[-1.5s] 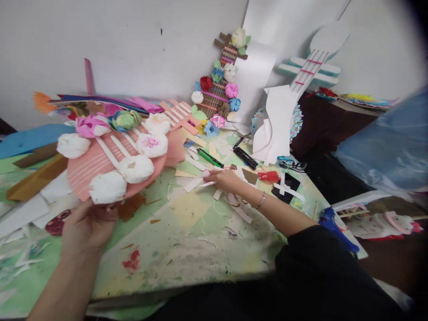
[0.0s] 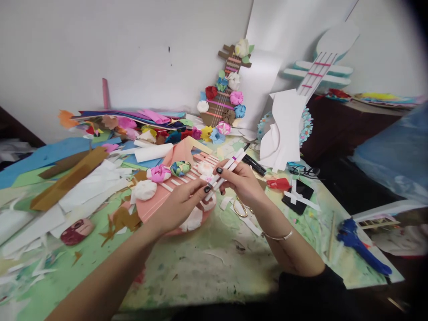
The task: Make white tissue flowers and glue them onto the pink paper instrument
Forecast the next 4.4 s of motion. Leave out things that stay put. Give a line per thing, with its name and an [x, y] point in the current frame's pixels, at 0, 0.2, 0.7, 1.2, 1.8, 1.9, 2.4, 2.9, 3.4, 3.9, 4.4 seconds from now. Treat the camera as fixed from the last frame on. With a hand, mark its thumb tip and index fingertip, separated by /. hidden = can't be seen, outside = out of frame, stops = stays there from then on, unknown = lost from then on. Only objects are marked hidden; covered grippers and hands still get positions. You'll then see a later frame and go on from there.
white marker with purple band: [226, 166] [228, 165] [225, 168] [230, 168] [223, 162] [224, 161] [200, 145] [190, 178] [189, 178] [188, 175] [192, 179]
white marker with orange band: [231, 169] [232, 168] [232, 173] [235, 174] [239, 168] [239, 169] [261, 151] [226, 170] [220, 176] [223, 173] [218, 179]
small white marker cap: hidden hidden hidden hidden hidden hidden [192, 163] [180, 196] [177, 197] [176, 195] [179, 198]
left hand: [210, 190]/[210, 195] [219, 186]/[216, 194] [212, 183]/[204, 192] [210, 181]/[210, 190] [207, 173]/[202, 184] [209, 173]/[203, 185] [188, 161]/[183, 176] [179, 193]/[184, 202] [175, 196]/[189, 193] [174, 194]/[187, 192] [178, 197]/[177, 208]
right hand: [218, 170]/[217, 173] [219, 170]/[218, 172] [222, 167]/[221, 167] [217, 171]/[213, 171] [223, 167]/[223, 169] [222, 167]/[222, 171] [255, 151]/[256, 152] [214, 179]/[214, 182] [210, 183]/[211, 186] [211, 183]/[212, 186] [208, 188]/[210, 191]

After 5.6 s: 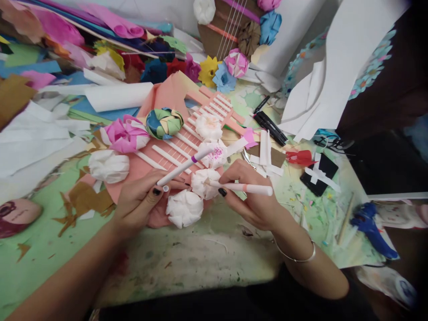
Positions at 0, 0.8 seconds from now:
white marker with orange band: [243, 188] [231, 187]
left hand: [163, 189]/[178, 195] [167, 188]/[187, 185]

